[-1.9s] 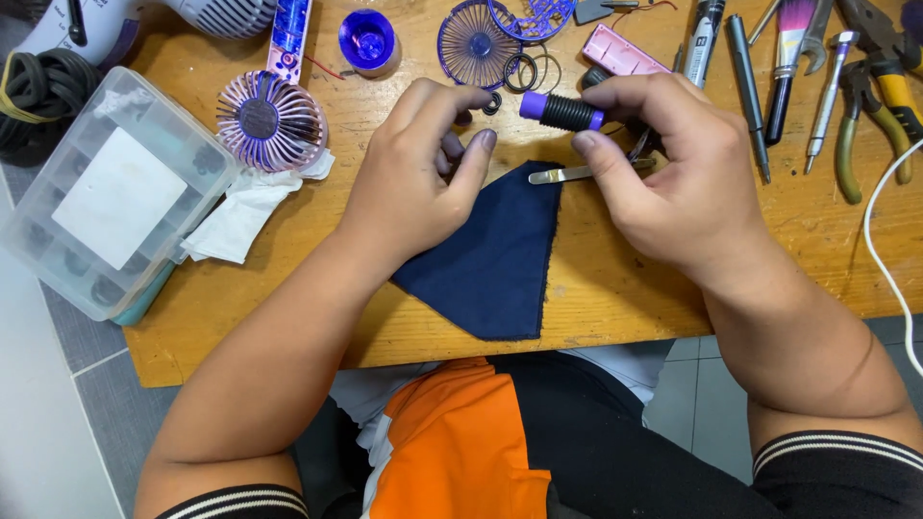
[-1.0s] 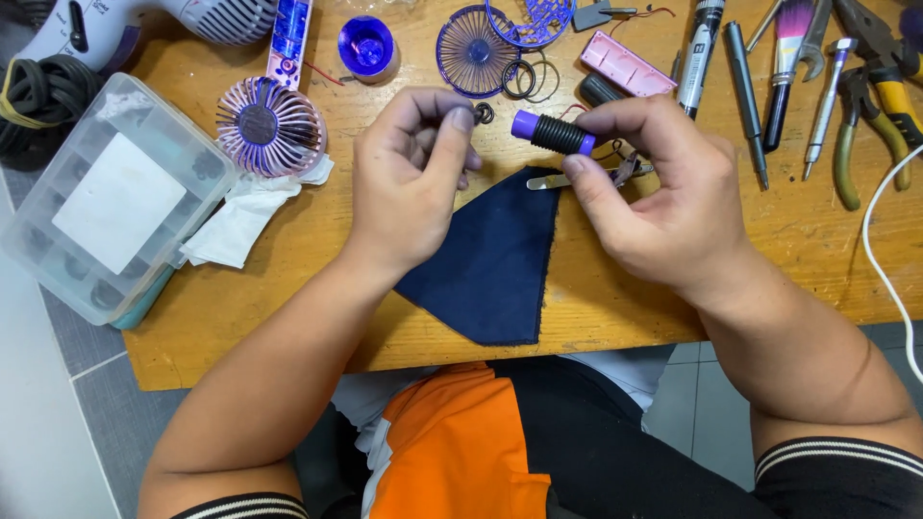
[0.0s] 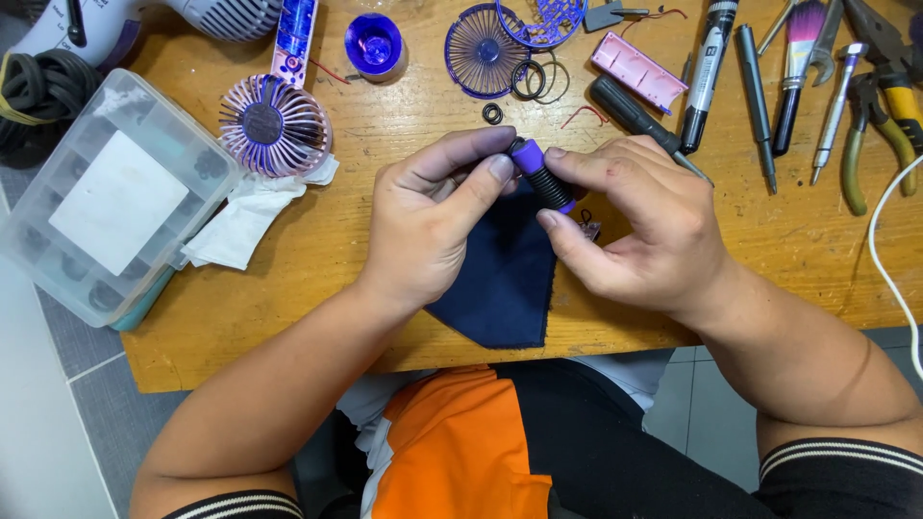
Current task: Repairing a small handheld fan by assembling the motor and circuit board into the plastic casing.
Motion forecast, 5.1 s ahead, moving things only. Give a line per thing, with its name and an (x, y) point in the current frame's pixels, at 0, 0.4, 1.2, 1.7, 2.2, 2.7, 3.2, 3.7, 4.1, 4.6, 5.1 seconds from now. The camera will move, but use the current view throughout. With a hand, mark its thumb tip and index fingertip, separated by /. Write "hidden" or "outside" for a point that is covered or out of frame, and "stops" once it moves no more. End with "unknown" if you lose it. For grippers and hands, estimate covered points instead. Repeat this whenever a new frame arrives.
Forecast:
purple battery with black rings and wired circuit board: (545, 177) (554, 171) (564, 170) (563, 167) (562, 169) (560, 172) (558, 170) (558, 174) (551, 166) (548, 184) (546, 190)
left hand: (504, 167)/(507, 135) (502, 180)/(520, 138) (515, 185)/(537, 141) (506, 195)/(541, 139) (501, 205)/(542, 139) (474, 223)/(542, 141) (506, 229)/(568, 165) (534, 226)/(573, 177) (512, 191)/(520, 113) (515, 177)/(529, 151) (525, 199)/(534, 169)
right hand: (539, 210)/(551, 167) (546, 196)/(567, 152) (553, 206)/(573, 150) (551, 203)/(574, 154) (552, 198)/(568, 152) (547, 199)/(562, 155) (553, 195)/(567, 152) (555, 201)/(571, 129) (545, 197)/(565, 118) (548, 207)/(542, 157) (550, 216)/(557, 178)

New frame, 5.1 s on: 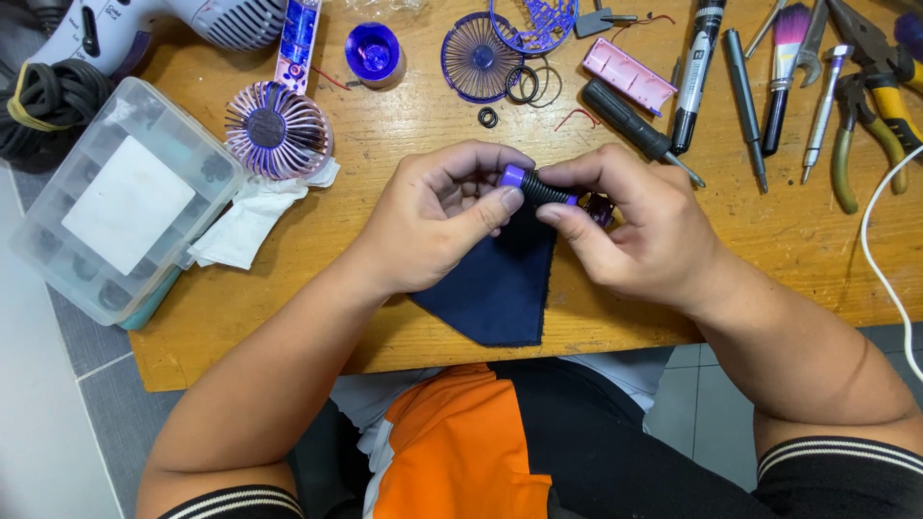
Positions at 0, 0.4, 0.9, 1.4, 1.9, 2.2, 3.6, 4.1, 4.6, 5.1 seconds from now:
purple battery with black rings and wired circuit board: (539, 189) (534, 171) (540, 175) (569, 137) (551, 162) (546, 163) (552, 197) (550, 198) (550, 199) (548, 185)
small black rubber O-ring: (486, 117) (486, 117) (486, 117) (489, 120) (491, 123) (507, 151) hidden hidden hidden hidden
left hand: (519, 198)/(528, 169) (511, 190)/(525, 146) (514, 195)/(509, 168) (490, 130)/(485, 120) (478, 126)/(475, 128) (495, 155)/(499, 153) (525, 192)/(525, 177) (520, 188)/(514, 182) (514, 189)/(509, 186) (518, 181)/(512, 185)
right hand: (543, 214)/(550, 178) (549, 199)/(565, 143) (541, 190)/(550, 157) (574, 153)/(583, 118) (549, 179)/(574, 154) (545, 180)/(553, 150) (531, 214)/(524, 155) (526, 207)/(529, 165) (528, 209)/(535, 172) (531, 196)/(534, 164)

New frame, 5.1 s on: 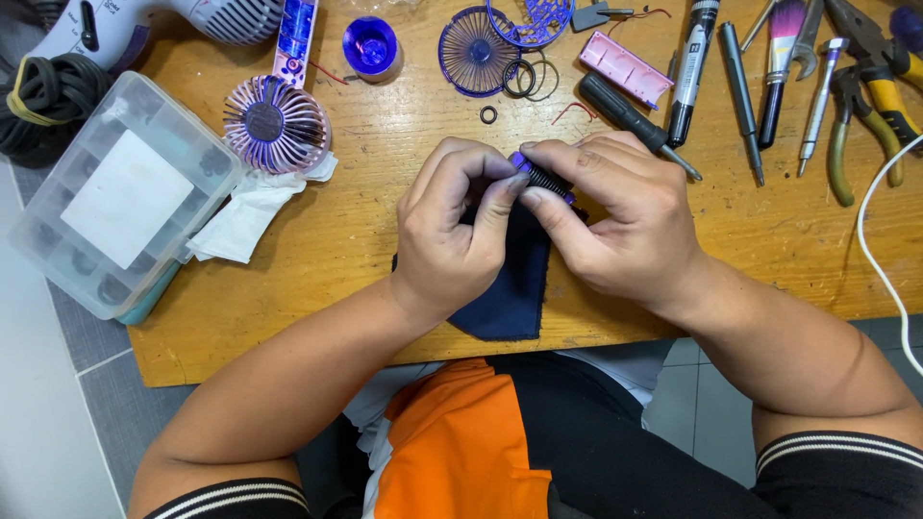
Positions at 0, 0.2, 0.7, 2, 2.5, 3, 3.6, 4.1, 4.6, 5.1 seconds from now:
purple battery with black rings and wired circuit board: (544, 177) (546, 169) (550, 170) (536, 159) (565, 121) (549, 134) (546, 139) (540, 158) (550, 171) (543, 185)
small black rubber O-ring: (489, 114) (489, 114) (489, 114) (489, 114) (489, 114) (490, 115) (496, 125) (503, 137) (517, 154) hidden
left hand: (513, 172)/(508, 177) (516, 186)/(514, 175) (511, 182)/(517, 136) (506, 178)/(513, 140) (470, 130)/(464, 104) (490, 131)/(480, 122) (481, 131)/(458, 134) (494, 134)/(494, 141) (512, 186)/(505, 156) (512, 192)/(521, 170)
right hand: (526, 188)/(530, 156) (536, 181)/(539, 144) (538, 190)/(559, 150) (554, 178)/(563, 134) (573, 139)/(577, 101) (561, 152)/(562, 114) (557, 156)/(558, 119) (550, 172)/(553, 137) (540, 193)/(565, 157) (533, 210)/(527, 145)

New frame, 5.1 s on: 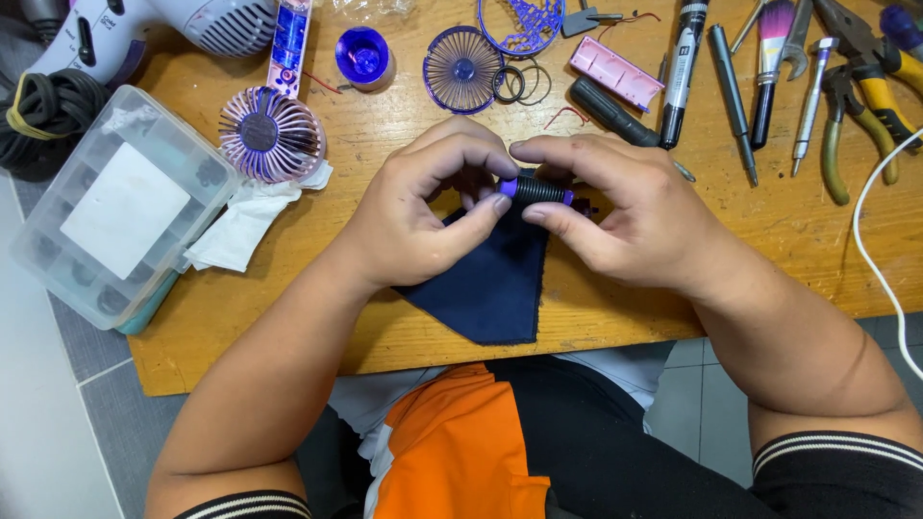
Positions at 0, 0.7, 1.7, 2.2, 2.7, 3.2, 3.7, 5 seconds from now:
purple battery with black rings and wired circuit board: (537, 190) (544, 182) (546, 190) (545, 195) (543, 186) (552, 180) (540, 180) (524, 167)
left hand: (506, 197)/(513, 175) (512, 195)/(511, 143) (511, 191)/(505, 182) (506, 192)/(502, 193) (510, 195)/(508, 191) (507, 193)/(509, 168) (501, 198)/(498, 171) (503, 194)/(494, 156)
right hand: (527, 215)/(520, 151) (537, 195)/(524, 157) (535, 202)/(523, 169) (533, 209)/(524, 171) (537, 197)/(530, 161) (548, 200)/(550, 143) (554, 204)/(555, 140) (556, 172)/(558, 144)

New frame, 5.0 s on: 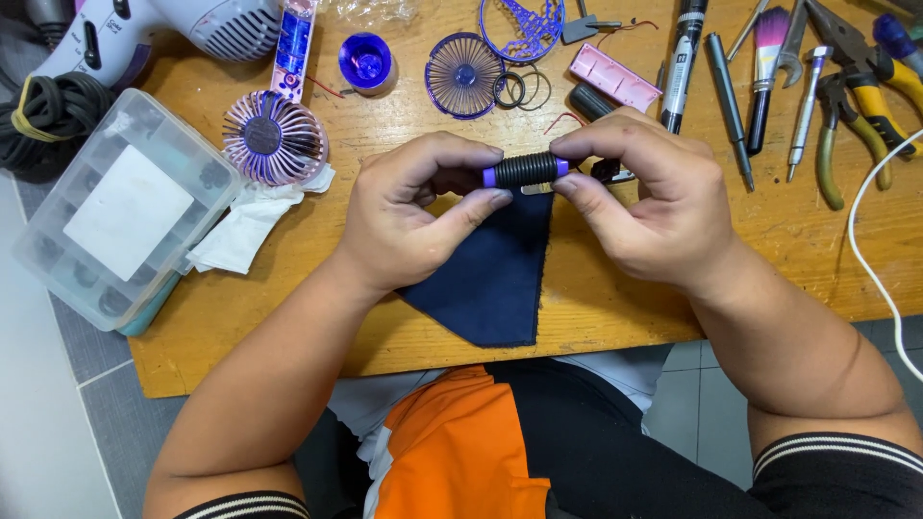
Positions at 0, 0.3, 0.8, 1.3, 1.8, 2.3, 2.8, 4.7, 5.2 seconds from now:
left hand: (504, 197)/(495, 160) (509, 206)/(497, 171) (506, 193)/(515, 158) (508, 203)/(522, 168) (514, 203)/(526, 165) (505, 195)/(506, 162) (513, 196)/(515, 153) outside (501, 148)/(520, 107)
right hand: (556, 177)/(558, 149) (554, 177)/(555, 150) (542, 182)/(544, 156) (528, 200)/(530, 174) (529, 200)/(532, 163) (533, 189)/(539, 158) (527, 199)/(529, 161) (550, 179)/(542, 152) (537, 180)/(539, 156)

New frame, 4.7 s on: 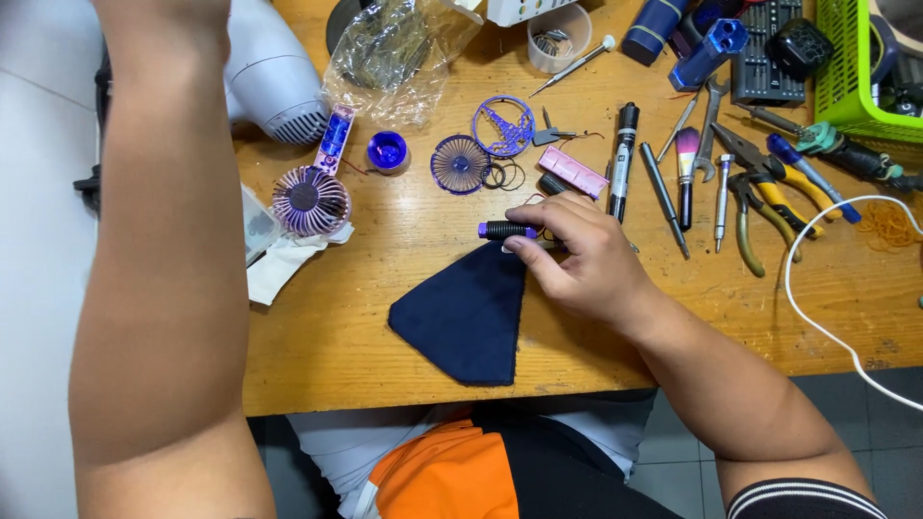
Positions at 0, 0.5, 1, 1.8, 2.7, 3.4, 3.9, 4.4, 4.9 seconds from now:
purple battery with black rings and wired circuit board: (508, 231) (487, 222) (454, 217) (473, 207) (485, 211) (489, 218) (469, 213) stops
pink-bristled brush with black handle: (687, 177) (687, 177) (684, 171) (549, 199) (527, 250) (554, 242) (522, 250) (556, 226) (522, 261)
left hand: (253, 3)/outside (478, 214)/(495, 187) (445, 190)/(475, 184) (466, 208)/(479, 183) (470, 209)/(488, 181) (478, 217)/(493, 177) (473, 210)/(481, 187) (475, 213)/(491, 190) (461, 201)/(475, 165)
right hand: (513, 236)/(506, 216) (503, 237)/(505, 219) (681, 180)/(698, 197) (544, 244)/(551, 186) (525, 251)/(519, 243) (552, 250)/(544, 227) (525, 263)/(516, 240) (549, 246)/(543, 217) (522, 269)/(512, 246)

